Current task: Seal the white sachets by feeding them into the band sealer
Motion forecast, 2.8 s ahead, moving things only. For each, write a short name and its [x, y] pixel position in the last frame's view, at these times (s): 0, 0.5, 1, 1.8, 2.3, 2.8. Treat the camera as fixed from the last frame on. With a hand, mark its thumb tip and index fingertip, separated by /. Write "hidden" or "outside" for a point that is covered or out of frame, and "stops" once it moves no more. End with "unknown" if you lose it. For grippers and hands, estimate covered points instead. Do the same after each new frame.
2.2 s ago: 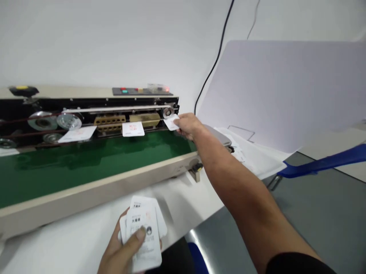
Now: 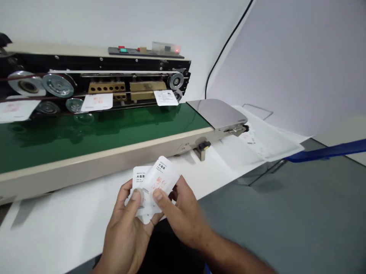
first bunch of white sachets: [144, 194] [145, 193] [146, 192] [143, 187] [141, 184] [164, 163]
white sachet: [161, 180] [207, 100] [179, 93] stops
white sachet: [143, 190] [143, 190] [144, 189] [203, 105] [178, 92] [178, 92]
right hand: [157, 193]/[160, 180] [212, 103]/[208, 99] [187, 98]/[201, 86] [209, 102]/[204, 100] [186, 94]/[194, 87] [166, 167]/[164, 165]

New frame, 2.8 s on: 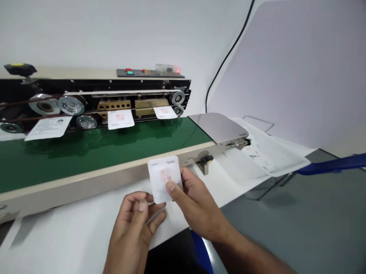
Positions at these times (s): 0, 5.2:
right hand: [167, 184]/[165, 181] [270, 126]/[275, 126]

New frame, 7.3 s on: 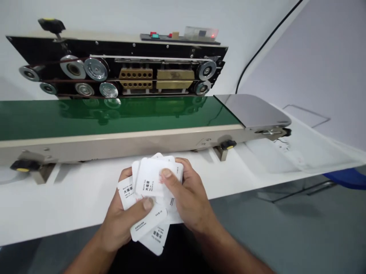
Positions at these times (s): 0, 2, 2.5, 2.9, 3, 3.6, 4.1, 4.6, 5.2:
second bunch of white sachets: [150, 199] [157, 207] [159, 201] [161, 197] [161, 196] [160, 198] [158, 195] [156, 193] [168, 202]
white sachet: [156, 177] [201, 79] stops
white sachet: hidden [165, 185] [216, 125] [212, 89] [209, 89] [57, 88] stops
white sachet: hidden hidden hidden hidden [170, 185] [178, 174] [239, 89] [207, 85] [207, 85]
white sachet: hidden hidden hidden hidden hidden hidden hidden [160, 163] [197, 136]
white sachet: hidden hidden hidden hidden hidden [149, 195] [146, 195] [143, 194] [155, 202]
left hand: [152, 194]/[140, 169] [154, 196]/[154, 166] unknown
right hand: [166, 167]/[165, 162] [209, 79]/[213, 74] [226, 109]/[223, 111] [215, 80]/[218, 82] [212, 82]/[216, 82] [181, 167]/[183, 156] [251, 81]/[265, 75] [220, 82]/[240, 74] [205, 136]/[206, 135]

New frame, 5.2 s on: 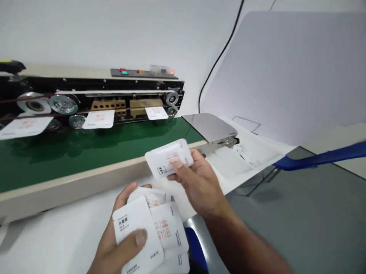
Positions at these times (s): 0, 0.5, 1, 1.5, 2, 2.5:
second bunch of white sachets: [152, 232] [148, 236] [144, 240] [142, 237] [155, 225] [143, 231]
white sachet: [169, 158] [202, 115] [173, 111] [160, 115] stops
white sachet: [137, 237] [134, 241] [130, 244] [137, 219] [189, 144] [180, 109]
right hand: [174, 159]/[176, 155] [206, 111]/[212, 106] [172, 106]/[177, 104] [137, 242]/[146, 186] [186, 146]/[187, 144] [180, 111]/[180, 109]

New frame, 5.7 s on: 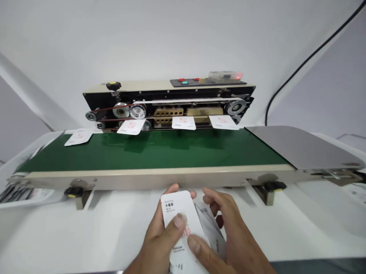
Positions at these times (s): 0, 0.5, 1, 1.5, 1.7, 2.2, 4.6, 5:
second bunch of white sachets: [189, 236] outside outside outside [198, 273] [198, 269] [193, 253] [193, 267]
white sachet: [182, 221] [184, 232] [259, 158] [232, 125] [107, 129] stops
white sachet: hidden hidden hidden outside [189, 254] [187, 243] [195, 130] [195, 130]
white sachet: hidden hidden hidden hidden hidden hidden [245, 128] [236, 135]
white sachet: hidden hidden hidden hidden hidden hidden [201, 251] [215, 249]
left hand: [178, 211]/[174, 189] [210, 250]/[198, 224] unknown
right hand: [193, 235]/[203, 195] [203, 237]/[198, 206] [283, 147]/[278, 145] [248, 125]/[252, 123] [210, 245]/[216, 195] [201, 241]/[207, 219] [247, 127]/[246, 125] [216, 257]/[207, 200]

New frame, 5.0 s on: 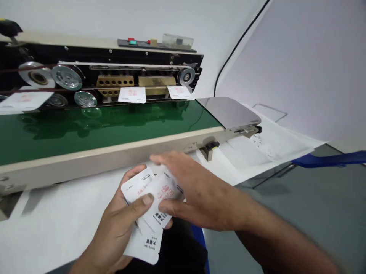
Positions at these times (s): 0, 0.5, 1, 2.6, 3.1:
second bunch of white sachets: [144, 217] [144, 218] [145, 219] [149, 211] [147, 211]
white sachet: [163, 198] [216, 95] [180, 92] stops
white sachet: [139, 190] [144, 190] [149, 189] hidden [170, 92]
white sachet: hidden hidden hidden [155, 195] [159, 183]
right hand: [162, 203]/[155, 161] [218, 95]/[217, 93] [186, 94]/[196, 87] unknown

